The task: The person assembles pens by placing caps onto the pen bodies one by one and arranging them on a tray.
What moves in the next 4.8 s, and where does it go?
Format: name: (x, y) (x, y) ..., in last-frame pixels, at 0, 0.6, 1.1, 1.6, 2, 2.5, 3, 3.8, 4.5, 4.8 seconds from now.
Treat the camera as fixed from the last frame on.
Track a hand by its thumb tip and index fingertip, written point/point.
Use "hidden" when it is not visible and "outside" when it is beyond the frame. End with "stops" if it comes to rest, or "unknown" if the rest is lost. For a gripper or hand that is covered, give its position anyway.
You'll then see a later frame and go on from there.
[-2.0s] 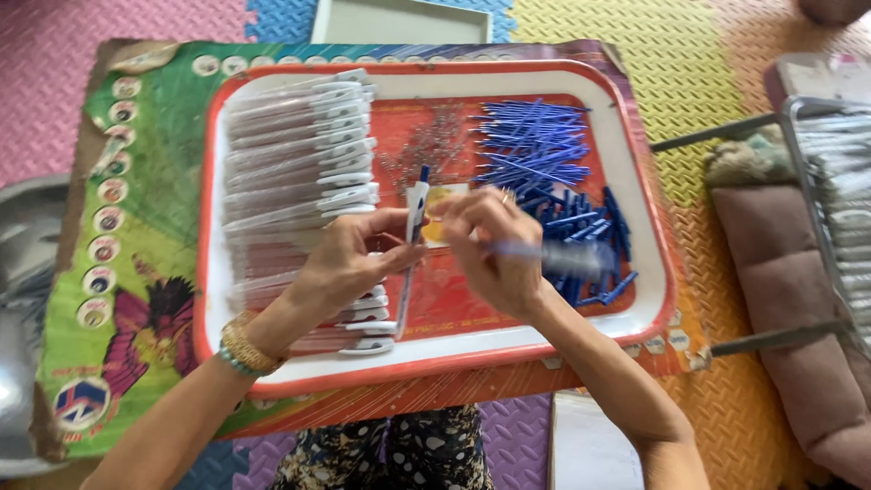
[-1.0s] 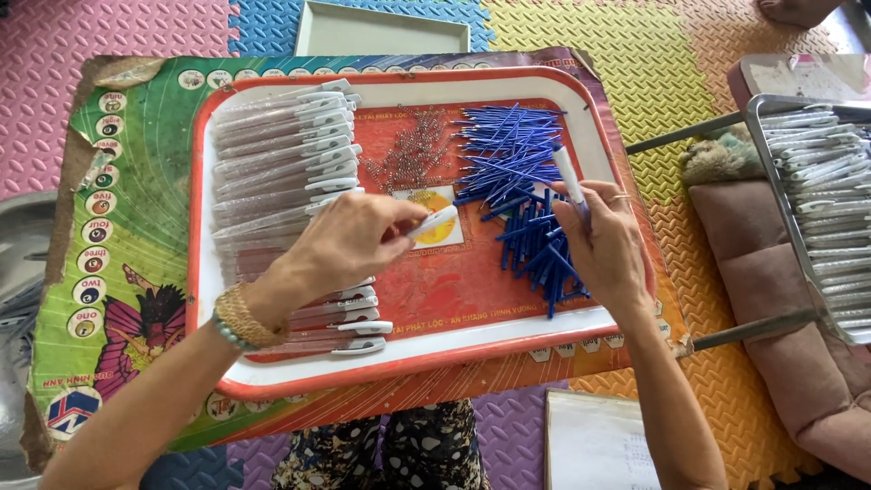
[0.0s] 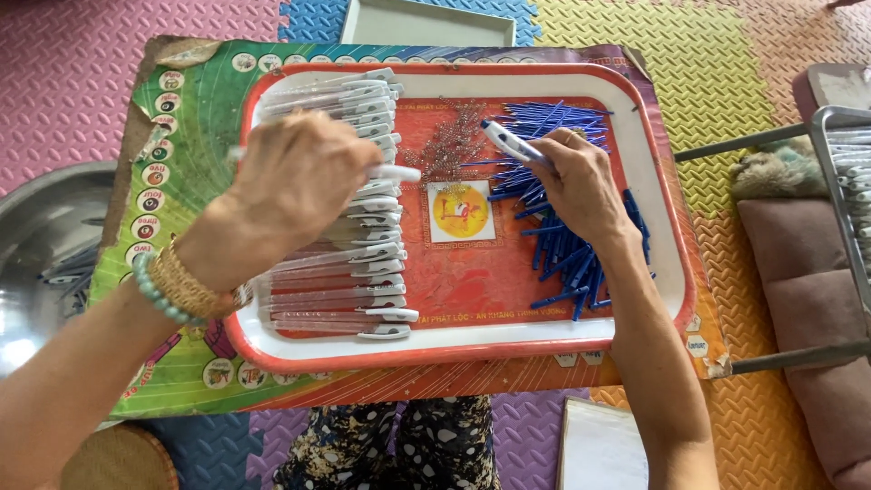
blue and white click pen: (533, 157) (614, 154) (626, 140) (629, 140) (645, 138) hidden hidden (664, 171) (655, 175) (657, 178)
bunch of blue and white pens: (71, 276) (71, 276) (71, 276) (71, 276) (71, 276) (71, 276) (85, 193) (107, 289) (95, 299) outside
left hand: (355, 165)/(334, 187) (303, 223)/(310, 191) (168, 260)/(166, 219) (247, 268)/(267, 213) (49, 256)/(23, 224) (203, 265)/(173, 226) (167, 275)/(138, 222) (149, 331)/(137, 317) (115, 323)/(106, 319) (18, 280)/(6, 288)
right hand: (525, 157)/(526, 149) (593, 161)/(586, 155) (605, 150)/(601, 139) (610, 153)/(607, 142) (627, 148)/(625, 138) (693, 167)/(681, 168) (714, 170)/(699, 179) (644, 146)/(629, 153) (635, 153)/(621, 163) (638, 151)/(620, 163)

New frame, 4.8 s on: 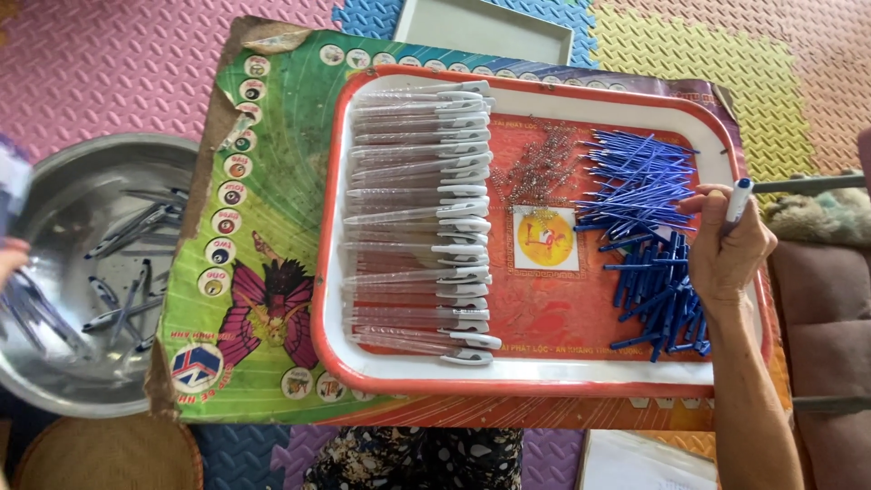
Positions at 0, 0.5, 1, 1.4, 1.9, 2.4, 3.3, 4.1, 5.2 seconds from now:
blue and white click pen: (732, 218) (728, 215) (719, 212) (794, 194) (672, 212) (644, 228) (570, 340) (827, 166) (752, 146)
bunch of blue and white pens: (16, 265) (261, 217) (288, 202) (302, 179) stops
clear pen with white clip: hidden hidden hidden (259, 195) (497, 228) (502, 245) (515, 254) (503, 282) (477, 204)
left hand: (53, 240)/(39, 247) (296, 197)/(271, 171) (280, 227)/(269, 183) (254, 225)/(256, 194) (509, 239)/(519, 210) (520, 264)/(525, 217) (548, 265)/(539, 233) (525, 287)/(542, 256) (503, 209)/(510, 199)
right hand: (719, 190)/(692, 197) (713, 193)/(685, 201) (704, 195)/(677, 203) (754, 178)/(696, 185) (596, 208)/(597, 201) (547, 229)/(560, 221) (535, 280)/(534, 278) (765, 182)/(731, 204) (711, 159)/(688, 173)

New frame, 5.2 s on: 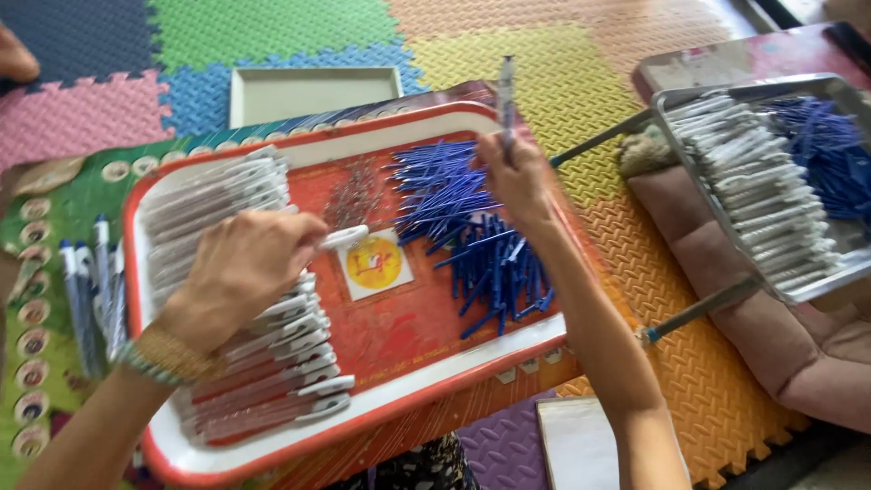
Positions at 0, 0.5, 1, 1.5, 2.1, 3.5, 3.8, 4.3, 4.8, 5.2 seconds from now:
blue and white click pen: (508, 120) (512, 122) (514, 123) (502, 129) (504, 127) (420, 208) (421, 211) (378, 333) (404, 171) (501, 109)
clear pen with white clip: (299, 252) (263, 181) (228, 266) (228, 273) (228, 273) hidden hidden hidden hidden hidden
clear pen with white clip: hidden hidden hidden hidden hidden (321, 260) (324, 263) (321, 265) (335, 304) (347, 318)
left hand: (314, 249)/(324, 237) (307, 216)/(319, 210) (235, 268)/(243, 252) (414, 229)/(418, 220) (132, 225)/(127, 202) (322, 264)/(331, 223) (328, 268)/(331, 222) (329, 264)/(330, 226) (344, 297)/(361, 257) (356, 315)/(374, 273)
right hand: (485, 140)/(475, 157) (486, 135)/(477, 158) (490, 135)/(480, 157) (477, 146)/(471, 164) (488, 142)/(481, 141) (342, 231)/(351, 221) (341, 234)/(351, 224) (338, 274)/(333, 276) (358, 213)/(344, 222) (468, 117)/(458, 137)

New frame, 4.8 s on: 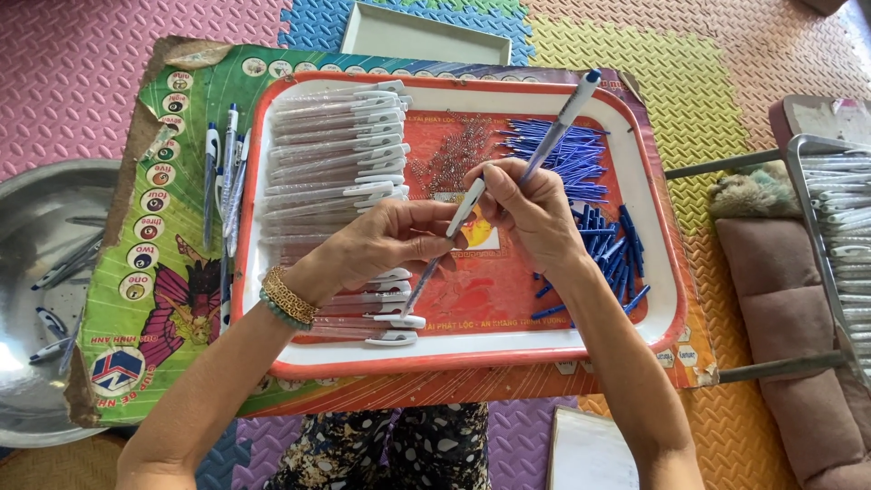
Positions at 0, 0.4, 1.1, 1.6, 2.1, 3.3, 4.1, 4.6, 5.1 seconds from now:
blue and white click pen: (548, 142) (665, 105) (694, 196) (521, 299) (539, 231) (594, 130) (425, 117) (460, 107) (488, 109)
clear pen with white clip: (438, 252) (440, 268) (461, 266) (426, 190) hidden hidden hidden hidden hidden
clear pen with white clip: hidden hidden hidden hidden hidden hidden (215, 186) (214, 186) (196, 168)
blue refill with plunger: hidden (549, 163) (572, 268) (512, 303) (532, 239) hidden hidden hidden hidden
left hand: (451, 247)/(472, 215) (453, 268)/(475, 234) (472, 265)/(490, 236) (436, 190)/(444, 187) (443, 165)/(448, 157) (315, 177)/(302, 140) (222, 193)/(210, 173) (218, 186)/(212, 175) (204, 179)/(195, 153)
right hand: (489, 170)/(469, 176) (624, 105)/(604, 123) (658, 202)/(652, 205) (537, 305)/(523, 296) (546, 236)/(539, 228) (575, 156)/(565, 153) (411, 136)/(402, 128) (448, 133)/(432, 134) (480, 109)/(459, 145)

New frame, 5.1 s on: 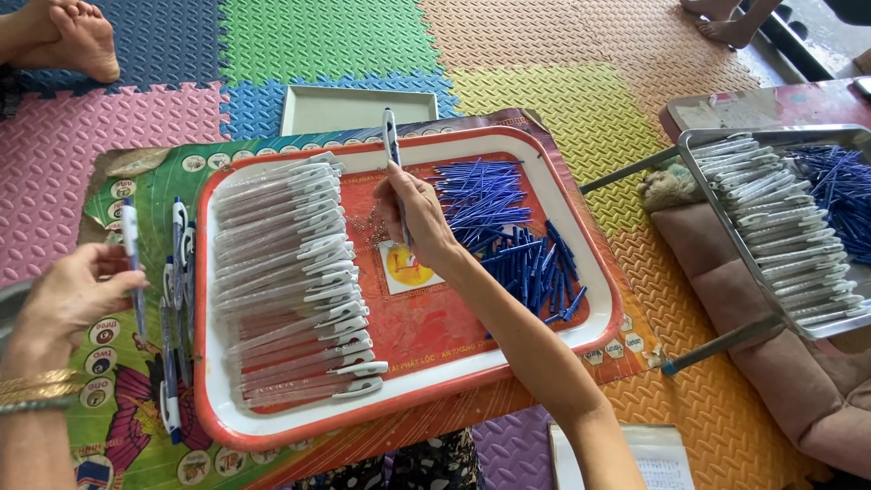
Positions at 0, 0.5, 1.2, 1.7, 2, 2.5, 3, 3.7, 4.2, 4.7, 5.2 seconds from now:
blue and white click pen: (396, 166) (367, 178) (440, 192) (452, 219) (447, 223) (413, 327) (435, 207) (547, 232) (477, 190) (475, 193) (482, 196)
clear pen with white clip: (135, 269) (333, 277) (361, 273) (363, 271) (361, 272) (357, 273) (370, 307) (359, 303) (379, 222) (377, 212) (311, 205)
left hand: (144, 279)/(133, 256) (339, 267)/(347, 254) (368, 275)/(373, 236) (370, 275)/(372, 238) (376, 278)/(374, 237) (376, 274)/(373, 240) (382, 306)/(396, 276) (374, 303)/(384, 269) (394, 232)/(406, 216) (395, 205)/(375, 212) (320, 213)/(325, 217)
right hand: (389, 168)/(378, 202) (350, 200)/(342, 203) (401, 214)/(406, 198) (387, 238)/(399, 230) (383, 242)/(395, 236) (366, 280)/(371, 281) (399, 234)/(388, 233) (532, 240)/(550, 260) (451, 189)/(417, 204) (442, 205)/(429, 211) (462, 207)/(470, 210)

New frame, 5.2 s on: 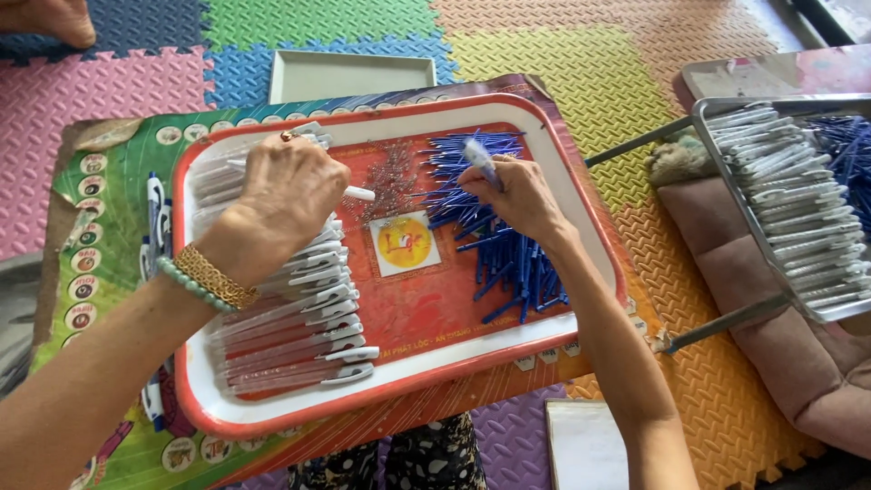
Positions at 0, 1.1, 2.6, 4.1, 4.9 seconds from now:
blue and white click pen: (487, 170) (534, 167) (392, 200) (443, 227) (440, 190)
clear pen with white clip: hidden (159, 284) (269, 205) (347, 261) (362, 300)
left hand: (311, 188)/(318, 192) (168, 275)/(144, 247) (260, 209)/(241, 185) (362, 263)/(362, 232) (380, 294)/(394, 267)
right hand: (465, 182)/(473, 185) (512, 164)/(503, 154) (348, 230)/(337, 235) (364, 240)/(380, 231) (394, 208)/(381, 213)

